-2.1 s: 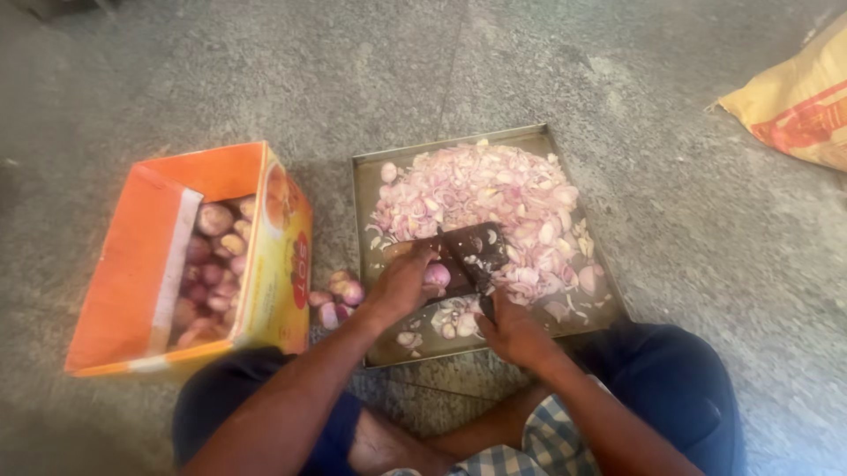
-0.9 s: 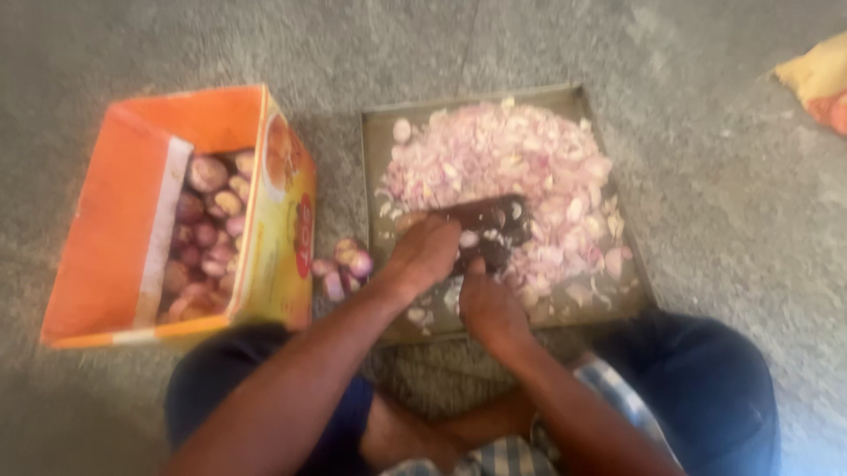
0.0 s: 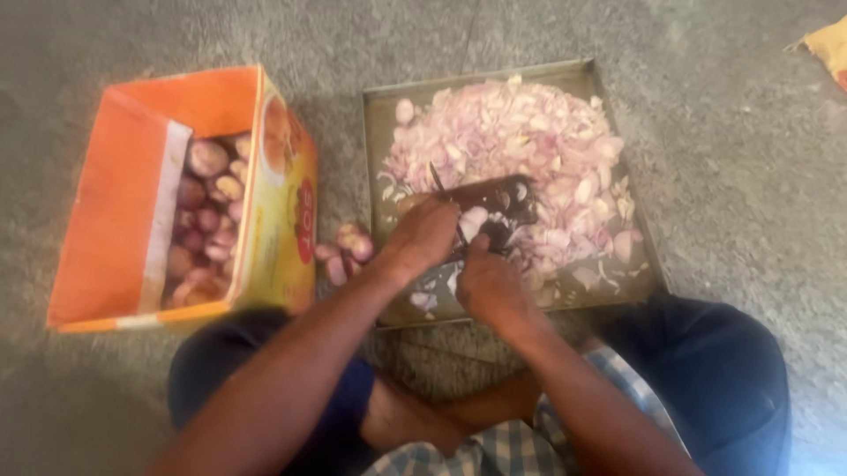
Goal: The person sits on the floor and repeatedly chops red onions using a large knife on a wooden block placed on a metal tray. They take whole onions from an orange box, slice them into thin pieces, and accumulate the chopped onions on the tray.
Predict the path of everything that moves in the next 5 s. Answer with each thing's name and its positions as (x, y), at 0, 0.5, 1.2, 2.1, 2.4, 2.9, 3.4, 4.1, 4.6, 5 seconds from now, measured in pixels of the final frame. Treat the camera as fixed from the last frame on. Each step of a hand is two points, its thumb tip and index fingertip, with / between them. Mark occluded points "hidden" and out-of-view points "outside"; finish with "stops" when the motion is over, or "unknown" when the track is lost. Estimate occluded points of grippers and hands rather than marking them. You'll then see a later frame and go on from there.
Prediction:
large dark knife: (449, 209) (449, 219) (442, 227) (458, 245) (456, 239) (456, 242) (457, 230) (461, 242) (455, 228) (451, 240)
left hand: (447, 241)/(448, 243) (446, 241)/(448, 245) (449, 224)/(453, 233) (447, 225)/(449, 229) (450, 225)/(452, 228) (452, 226)/(452, 228) (452, 228)/(454, 225) (447, 222)/(452, 220) stops
right hand: (470, 279)/(482, 255) (468, 280)/(480, 255) (468, 256)/(477, 242) (494, 291)/(493, 276) (477, 286)/(483, 261) (470, 288)/(481, 265) (464, 285)/(475, 261) (481, 293)/(493, 267) (468, 267)/(476, 249) (461, 271)/(471, 250)

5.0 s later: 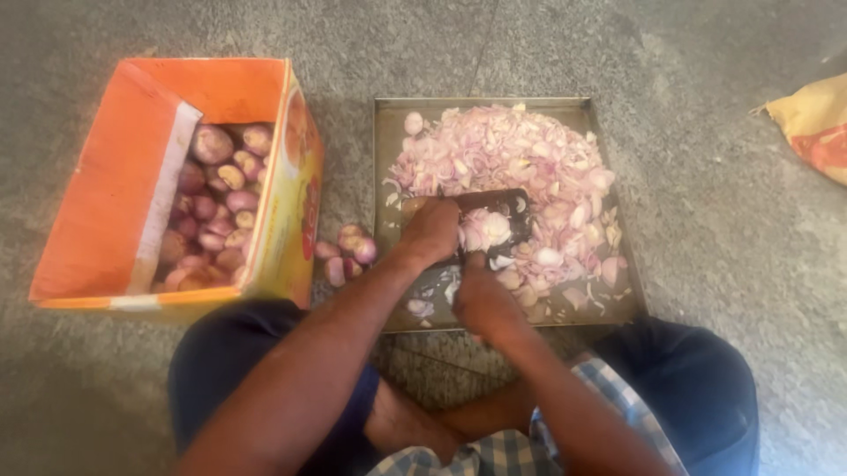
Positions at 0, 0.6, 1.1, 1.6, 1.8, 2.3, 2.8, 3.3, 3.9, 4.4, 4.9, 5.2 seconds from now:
large dark knife: (458, 235) (520, 215) (529, 242) (495, 249) (487, 252) (480, 250) (489, 250) (472, 230) (470, 213) (468, 211) (482, 247) (480, 245)
peeled red onion: (364, 250) (364, 250) (364, 250) (407, 249) (425, 248) (467, 247) (477, 243) (488, 239) (492, 231) (490, 227) (491, 241) (489, 239)
left hand: (452, 217)/(453, 215) (424, 267)/(433, 198) (406, 239)/(402, 195) (384, 229)/(391, 209) (455, 253)/(446, 216) (459, 256)/(456, 241) (473, 234)/(469, 245) (475, 238)/(472, 250) (484, 247)/(480, 248) (476, 226)/(471, 244) (473, 229)/(474, 235) (473, 235)/(470, 243)
right hand: (467, 266)/(476, 247) (527, 277)/(541, 253) (529, 304)/(545, 281) (506, 306)/(519, 291) (498, 306)/(511, 288) (489, 305)/(499, 288) (502, 304)/(507, 275) (487, 280)/(491, 263) (480, 275)/(492, 254) (475, 281)/(483, 258) (498, 293)/(501, 272) (490, 290)/(497, 266)

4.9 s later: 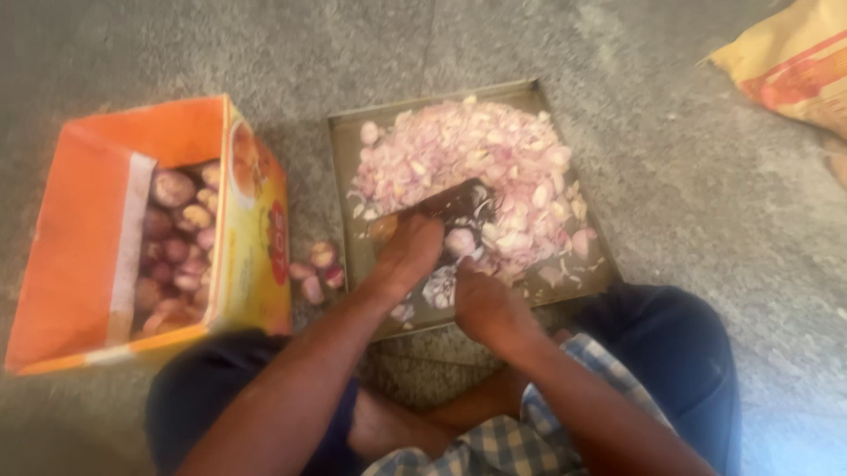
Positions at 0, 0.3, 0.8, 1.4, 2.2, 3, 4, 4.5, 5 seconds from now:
large dark knife: (443, 247) (440, 246) (424, 227) (424, 221) (435, 259) (457, 236) (441, 238) (423, 235) (426, 237)
peeled pale red onion: (322, 254) (322, 254) (322, 254) (322, 254) (322, 254) (402, 226) (432, 236) (433, 242) (435, 243)
left hand: (430, 232)/(434, 237) (431, 237)/(431, 246) (435, 238)/(436, 242) (436, 237)/(436, 238) (411, 232)/(416, 229) (408, 237)/(395, 210) (431, 248)/(428, 245) (421, 243)/(427, 239) (423, 241)/(430, 231)
right hand: (465, 290)/(467, 268) (456, 288)/(461, 263) (442, 273)/(445, 256) (445, 275)/(448, 257) (453, 299)/(454, 278) (472, 296)/(485, 273) (453, 277)/(460, 261) (448, 281)/(453, 260) (445, 276)/(452, 258)

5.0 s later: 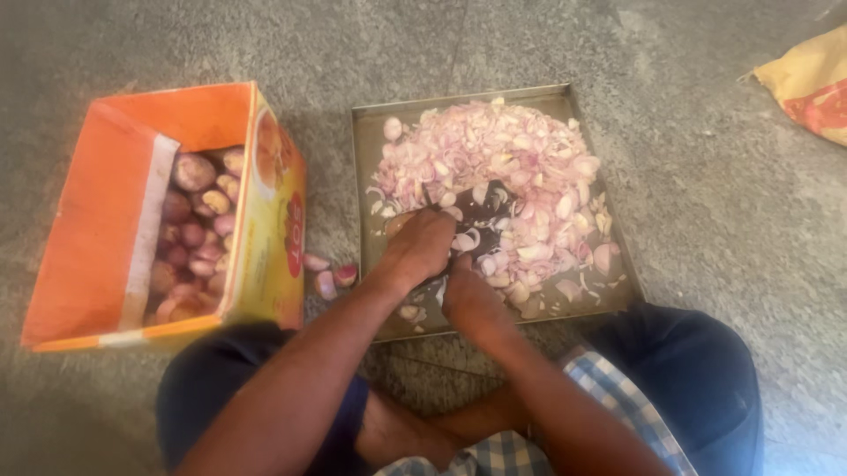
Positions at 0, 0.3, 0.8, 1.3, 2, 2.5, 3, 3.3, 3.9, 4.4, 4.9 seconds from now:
large dark knife: (443, 234) (444, 234) (445, 235) (464, 247) (453, 233) (450, 224) (442, 216) (444, 219) (445, 217) (504, 218) (478, 247)
peeled pale red onion: (453, 242) (453, 242) (456, 243) (455, 218) (462, 220) (457, 212) (456, 213) (460, 215) (463, 218) hidden hidden
left hand: (440, 238)/(448, 228) (439, 237)/(447, 229) (448, 225)/(448, 226) (448, 224)/(451, 226) (455, 214)/(455, 226) (450, 215)/(449, 227) (451, 226)/(452, 228) (460, 224)/(461, 231) (447, 226)/(451, 223) (361, 237)/(347, 232) (345, 233)/(328, 230)
right hand: (460, 277)/(468, 258) (460, 276)/(464, 255) (449, 283)/(458, 264) (475, 289)/(483, 255) (464, 272)/(470, 249) (458, 272)/(468, 241) (458, 268)/(465, 242) (460, 267)/(466, 241) (458, 271)/(466, 242) (521, 275)/(527, 257) (491, 300)/(505, 269)

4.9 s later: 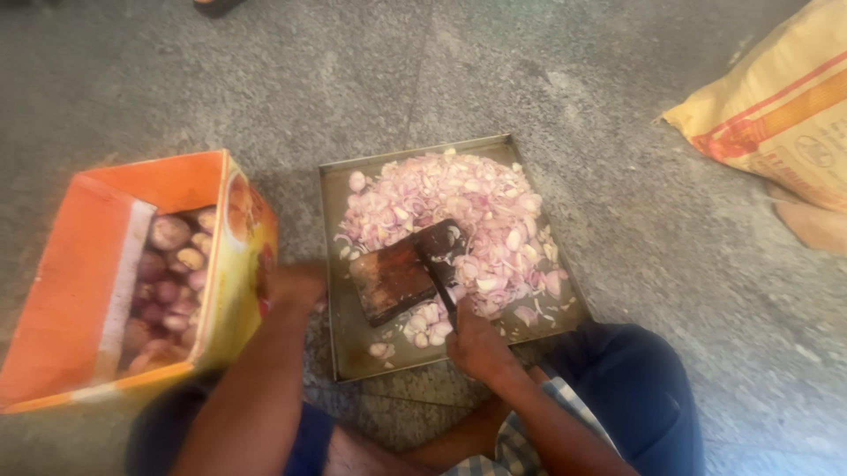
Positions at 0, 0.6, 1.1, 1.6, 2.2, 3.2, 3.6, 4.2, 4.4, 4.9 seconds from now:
large dark knife: (438, 283) (421, 292) (414, 277) (403, 267) (397, 262) (402, 269) (403, 268) (402, 267) (405, 270) (413, 273)
left hand: (315, 280)/(299, 279) (397, 271)/(395, 275) (398, 265)/(402, 272) (398, 274)/(401, 276) (398, 277)/(398, 277) (400, 270)/(404, 273) (400, 268)/(405, 268) (408, 270)/(404, 263) (407, 273)/(404, 265) (407, 273)/(410, 269)
right hand: (453, 331)/(464, 301) (440, 336)/(446, 309) (426, 318)/(432, 291) (421, 308)/(429, 291) (415, 307)/(424, 293) (414, 315)/(425, 283) (426, 314)/(432, 294) (420, 315)/(428, 294) stops

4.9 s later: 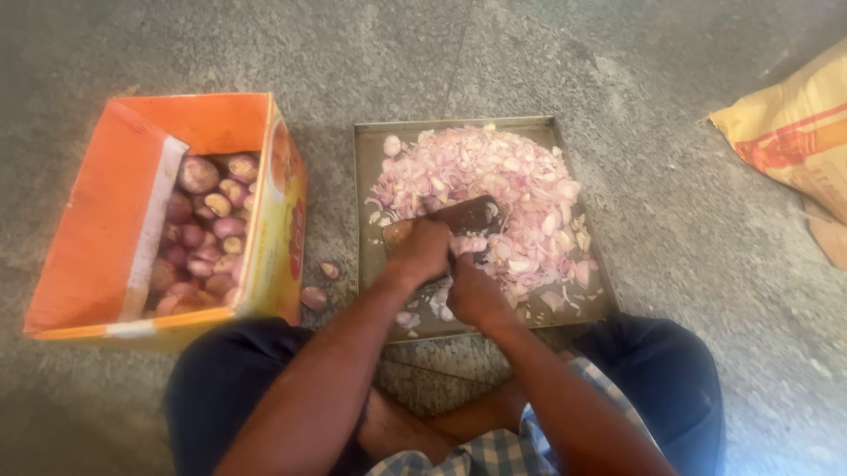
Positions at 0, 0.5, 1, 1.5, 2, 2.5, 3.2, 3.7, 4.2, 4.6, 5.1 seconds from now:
large dark knife: (443, 246) (499, 254) (465, 260) (449, 264) (439, 238) (440, 224) (477, 252) (448, 252) (444, 247) (438, 246) (433, 251)
small purple onion piece: (330, 270) (388, 258) (449, 246) hidden hidden hidden (462, 240) (457, 235) (457, 240) (457, 238) (453, 249)
left hand: (439, 245)/(442, 241) (345, 246)/(340, 248) (447, 247)/(439, 243) (436, 236)/(439, 248) (437, 245)/(436, 252) (439, 241)/(436, 245) (448, 248)/(451, 236) (433, 237)/(436, 240) (436, 242)/(438, 242) stops
right hand: (451, 286)/(455, 263) (506, 305)/(519, 287) (471, 305)/(484, 289) (471, 306)/(476, 282) (455, 295)/(460, 276) (450, 287)/(458, 265) (490, 290)/(493, 274) (469, 292)/(470, 273) (455, 296)/(464, 272) (454, 292)/(462, 270) (451, 285)/(456, 265)

